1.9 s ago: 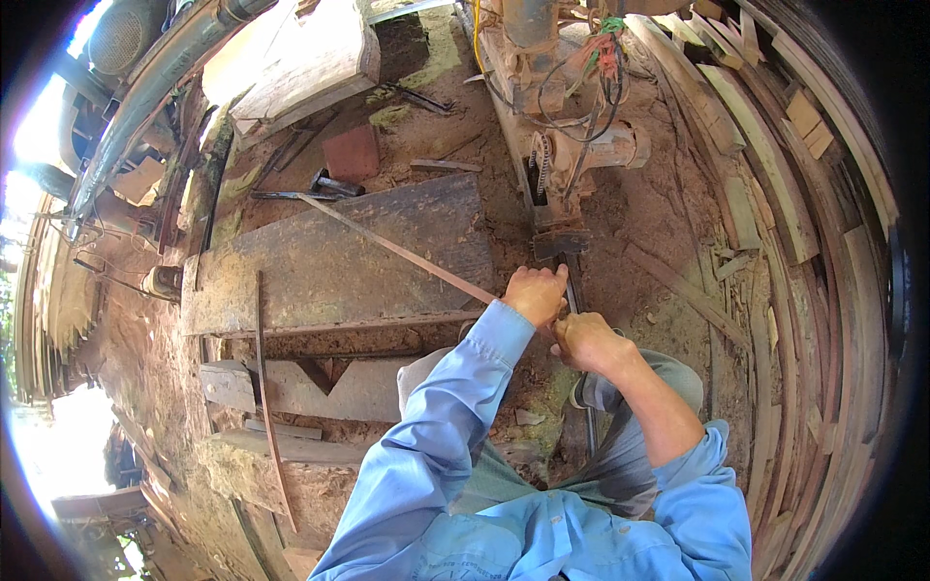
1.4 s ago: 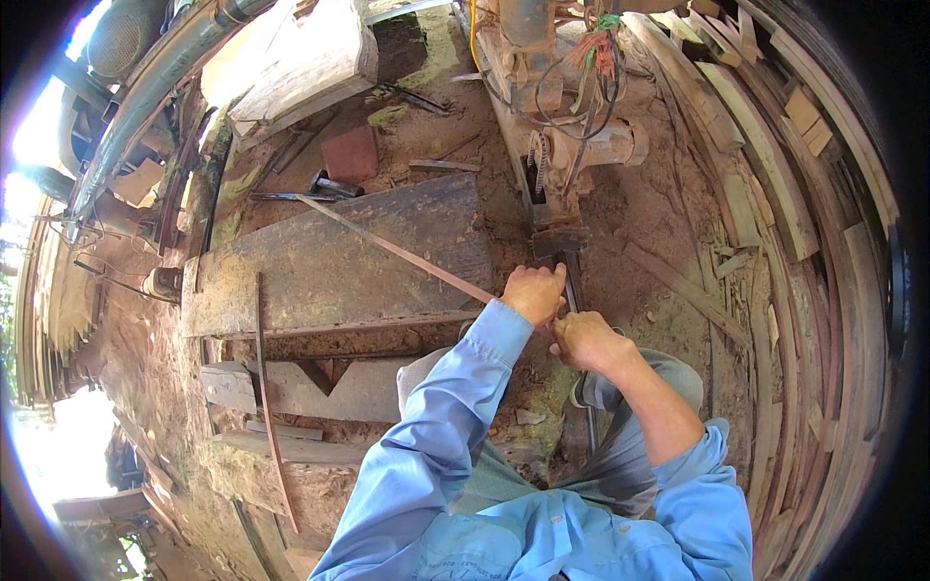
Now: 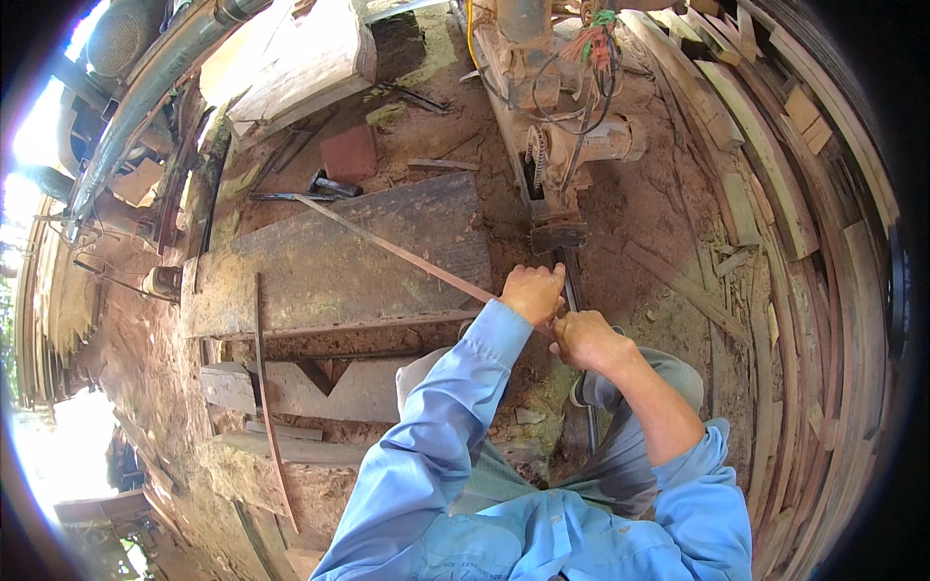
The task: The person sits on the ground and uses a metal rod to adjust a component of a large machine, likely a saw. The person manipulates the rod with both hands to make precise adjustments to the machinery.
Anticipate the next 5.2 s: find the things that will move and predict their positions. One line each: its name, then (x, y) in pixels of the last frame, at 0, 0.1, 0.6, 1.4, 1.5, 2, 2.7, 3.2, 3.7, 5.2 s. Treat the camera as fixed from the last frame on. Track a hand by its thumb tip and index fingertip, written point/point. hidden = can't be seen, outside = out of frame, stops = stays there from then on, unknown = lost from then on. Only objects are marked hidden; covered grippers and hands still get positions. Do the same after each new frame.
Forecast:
long thin wooden stick: (426, 266) (426, 264) (427, 261) (427, 266) (427, 266) (425, 261) (425, 263) (400, 270) (418, 273) (460, 229)
left hand: (558, 304)/(556, 265) (558, 303)/(556, 266) (558, 298)/(554, 266) (553, 300)/(552, 265) (553, 299)/(552, 264) (555, 300)/(549, 271) (557, 296)/(552, 268) (479, 265)/(478, 264) (534, 323)/(521, 313) (509, 246)/(510, 259)
right hand: (556, 350)/(565, 339) (556, 349)/(565, 338) (557, 344)/(562, 334) (547, 347)/(555, 337) (547, 347)/(556, 337) (556, 346)/(558, 337) (550, 342)/(562, 330) (517, 357)/(538, 361) (516, 372)/(530, 368) (529, 317)/(532, 281)

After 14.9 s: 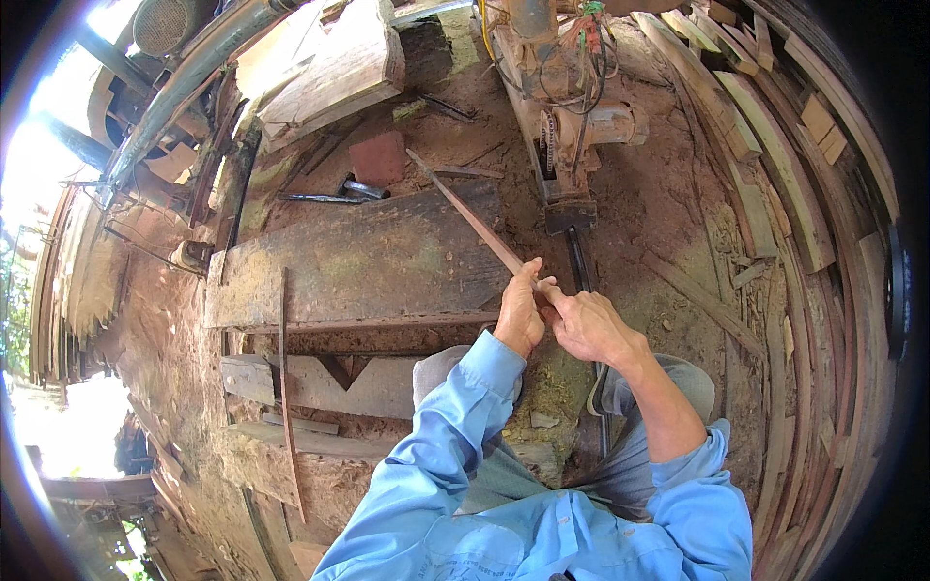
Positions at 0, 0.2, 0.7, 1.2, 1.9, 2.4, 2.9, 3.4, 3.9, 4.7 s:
long thin wooden stick: (484, 232) (484, 233) (484, 233) (483, 233) (484, 232) (484, 232) (489, 231) (477, 203) (483, 223) (487, 234)
left hand: (536, 259)/(536, 273) (536, 260)/(536, 272) (536, 259)/(536, 273) (536, 259)/(536, 272) (537, 260)/(536, 274) (536, 260)/(535, 273) (538, 257)/(537, 271) (530, 246)/(531, 254) (537, 257)/(537, 268) (538, 260)/(537, 274)
right hand: (556, 314)/(552, 291) (556, 315)/(552, 290) (556, 315)/(552, 290) (553, 315)/(549, 290) (559, 317)/(551, 288) (556, 317)/(547, 287) (557, 313)/(549, 284) (548, 307)/(541, 272) (554, 316)/(546, 282) (553, 315)/(549, 290)

